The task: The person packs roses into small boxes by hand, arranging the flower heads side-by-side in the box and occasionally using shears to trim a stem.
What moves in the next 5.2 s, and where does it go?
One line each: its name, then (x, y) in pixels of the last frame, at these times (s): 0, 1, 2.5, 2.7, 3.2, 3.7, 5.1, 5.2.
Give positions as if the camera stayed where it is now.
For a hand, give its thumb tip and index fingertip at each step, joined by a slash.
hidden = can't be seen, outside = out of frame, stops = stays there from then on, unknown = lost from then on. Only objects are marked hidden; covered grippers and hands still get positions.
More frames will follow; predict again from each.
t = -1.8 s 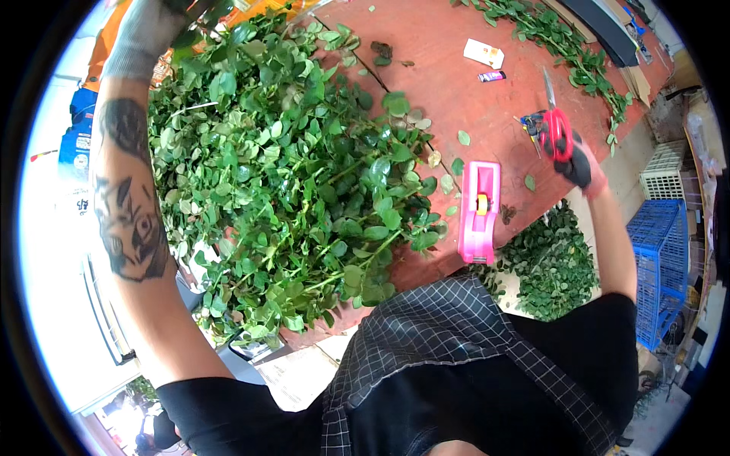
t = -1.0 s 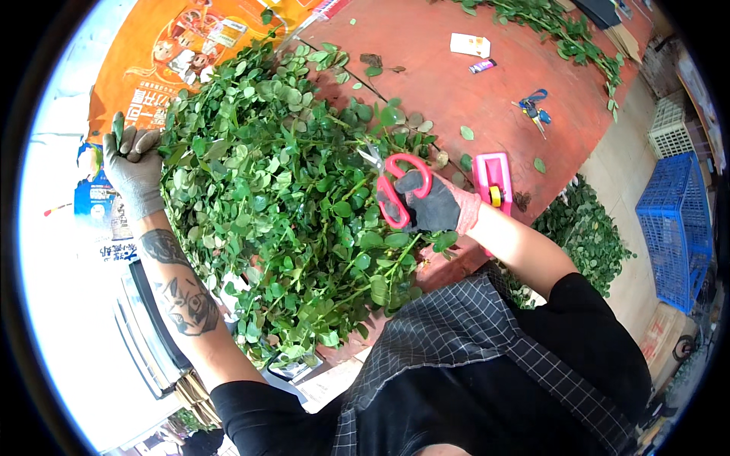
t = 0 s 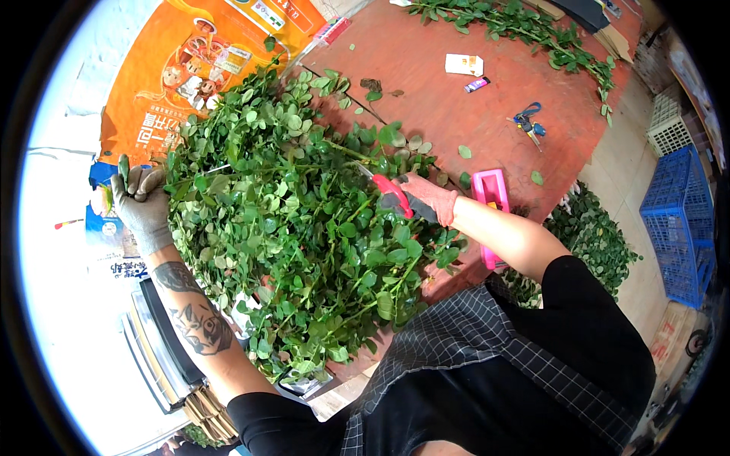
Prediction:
red-handled scissors: (388, 189) (525, 181) (525, 181) (525, 181) (525, 181) hidden hidden hidden
leafy long-stemmed rose: (251, 169) (437, 81) hidden hidden hidden hidden hidden hidden
pink rose: hidden hidden (258, 93) (259, 88) outside (183, 124) (256, 378) (263, 375)
left hand: (116, 173)/(124, 158) (182, 89)/(191, 122) (353, 382)/(356, 359) (362, 377)/(367, 356) (348, 373)/(360, 347) (293, 409)/(275, 399) (280, 393)/(270, 387) (281, 394)/(273, 388)
right hand: (384, 189)/(386, 196) (615, 201)/(619, 185) (256, 102)/(265, 98) (263, 97)/(270, 91) outside (215, 87)/(184, 92) (279, 381)/(273, 371) (284, 376)/(278, 365)

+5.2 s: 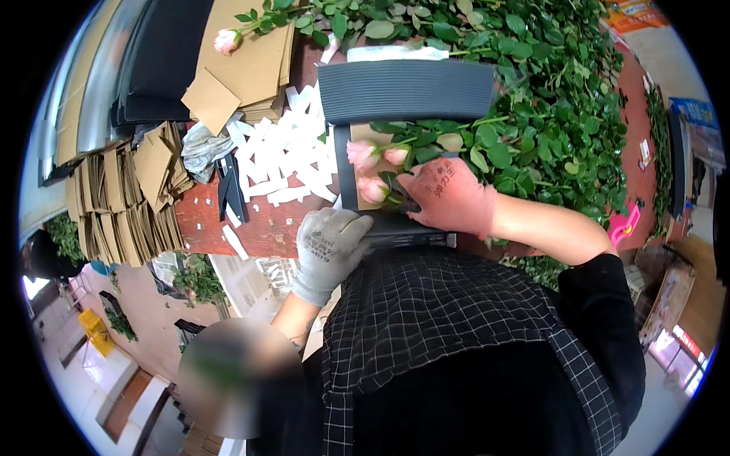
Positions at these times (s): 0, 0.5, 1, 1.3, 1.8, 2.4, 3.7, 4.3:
pink rose: (373, 189) (402, 206) (402, 206) (402, 206) (402, 206) hidden hidden hidden
pink rose: (364, 154) (364, 154) (370, 175) (369, 169) (370, 174) (370, 174) hidden (519, 168)
small pink rose: (396, 155) (396, 155) (401, 180) (399, 184) (389, 189) (373, 187) hidden hidden
left hand: (365, 240)/(367, 224) (388, 246)/(387, 205) (389, 241)/(389, 208) (388, 241)/(388, 210) (386, 240)/(388, 213) (387, 240)/(389, 212) (378, 223)/(378, 180) (392, 228)/(394, 191)
right hand: (412, 213)/(414, 190) (433, 195)/(425, 173) (451, 181)/(438, 168) (425, 189)/(418, 173) (434, 191)/(428, 185) (413, 193)/(402, 181) (683, 122)/(678, 71) (500, 176)/(502, 144)

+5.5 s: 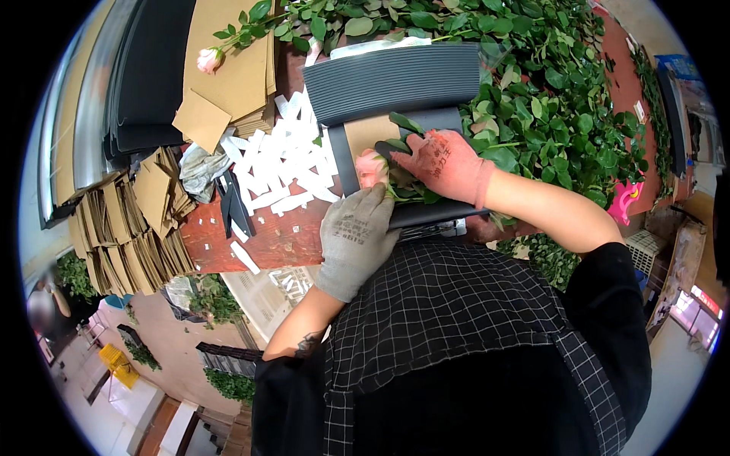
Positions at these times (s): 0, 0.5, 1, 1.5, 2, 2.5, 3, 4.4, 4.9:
pink rose: (374, 168) hidden hidden hidden hidden hidden hidden (444, 163) hidden
open pink rose: (279, 21) (279, 21) (285, 10) (480, 5) (581, 60) (645, 21) hidden (484, 130) (712, 161)
left hand: (396, 234)/(388, 198) (416, 196)/(388, 160) (430, 202)/(398, 171) (418, 192)/(388, 167) (410, 193)/(388, 176) (410, 219)/(386, 162) (415, 215)/(388, 172) (418, 211)/(408, 179) (407, 223)/(384, 168)
right hand: (420, 165)/(393, 152) (423, 167)/(405, 151) (223, 56)/(225, 45) (445, 5)/outside (599, 62)/(600, 11) unknown

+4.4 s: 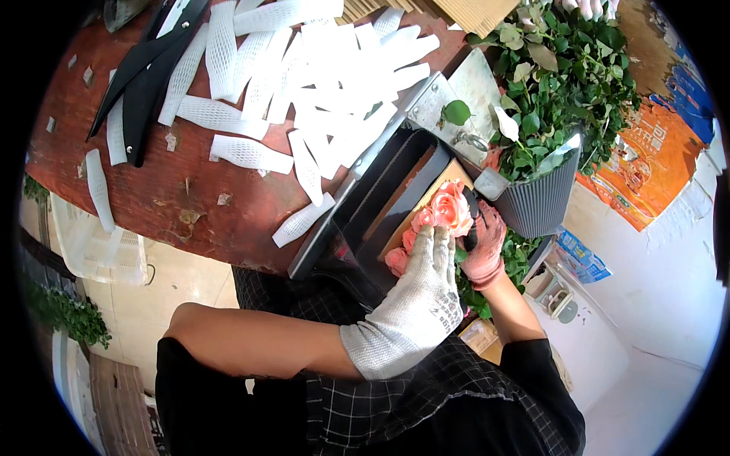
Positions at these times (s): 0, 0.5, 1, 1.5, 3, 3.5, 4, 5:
open pink rose: (454, 210) (569, 332) (468, 431) (401, 379) hidden hidden hidden hidden
pink rosebud on leafy stem: hidden hidden hidden hidden (595, 200) (565, 291) (441, 198) (410, 177)
white mesh bud sleeve: hidden hidden hidden hidden (631, 165) (564, 269) (419, 169) (391, 123)
left hand: (435, 292)/(440, 253) (396, 282)/(424, 220) (362, 246)/(400, 192) (359, 256)/(390, 196) (377, 280)/(394, 230) (394, 281)/(417, 231) (402, 283)/(428, 231) (378, 165)/(393, 114)
right hand: (455, 232)/(465, 207) (584, 372)/(590, 369) outside (415, 390)/(422, 390) (604, 191)/(610, 180) (565, 301)/(580, 291) (436, 209)/(448, 173) (420, 195)/(422, 167)

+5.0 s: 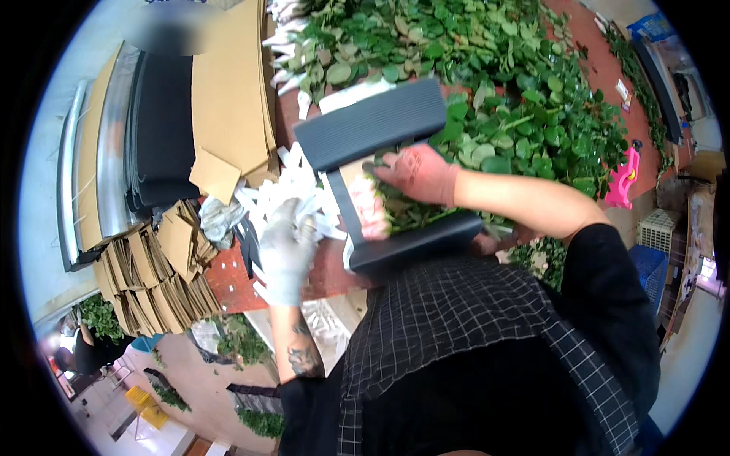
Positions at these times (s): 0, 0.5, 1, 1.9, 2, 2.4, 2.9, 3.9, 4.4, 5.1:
pink rosebud on leafy stem: (382, 182) (358, 186) stops
pink rosebud on leafy stem: hidden (378, 46) (367, 14) hidden outside (433, 133) (412, 149) (410, 157) (394, 152) (422, 148)
white mesh bud sleeve: hidden (283, 81) (273, 41) hidden hidden (325, 167) (335, 177) (347, 169) (272, 198) hidden
left hand: (308, 219)/(296, 200) (382, 215)/(364, 179) (380, 216)/(366, 183) (377, 203)/(361, 186) (368, 207)/(351, 186) (387, 205)/(364, 178) (385, 210)/(373, 200) (337, 178)/(330, 177) (280, 209)/(279, 213) (378, 219)/(359, 177)
right hand: (397, 183)/(379, 171) (372, 49)/(364, 42) (380, 6)/(374, 7) unknown

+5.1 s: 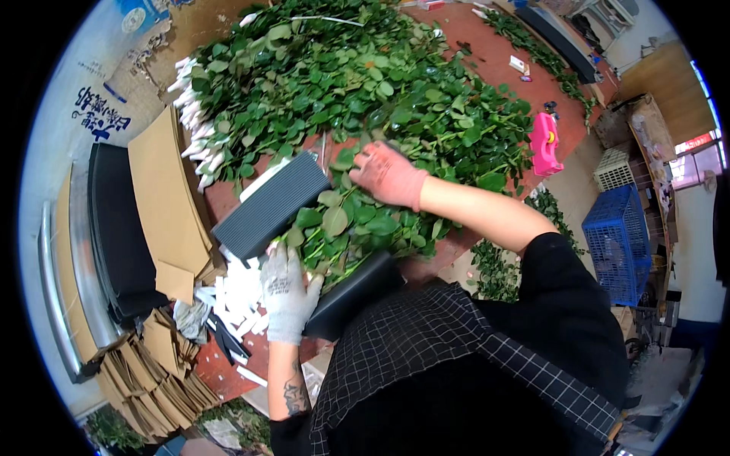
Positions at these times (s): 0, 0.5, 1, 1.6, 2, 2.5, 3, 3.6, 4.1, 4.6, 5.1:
pink rosebud on leafy stem: (336, 205) (333, 200) (335, 204) (306, 220) stops
left hand: (316, 279)/(290, 248) (317, 282)/(292, 256) (316, 279)/(290, 255) (299, 295)/(295, 290) (296, 271)/(295, 276) (293, 260)/(291, 260) (305, 310)/(299, 298) (338, 313)/(323, 295) (344, 309)/(328, 299) (342, 306)/(331, 301) (350, 304)/(324, 282)
right hand: (370, 184)/(363, 177) (358, 175)/(358, 172) (368, 175)/(359, 171) (348, 276)/(344, 267) (342, 277)/(339, 268) (341, 276)/(336, 268) (345, 277)/(342, 267) (345, 274)/(340, 263) (340, 274)/(335, 264) (335, 271)/(323, 260) (336, 267)/(323, 261)

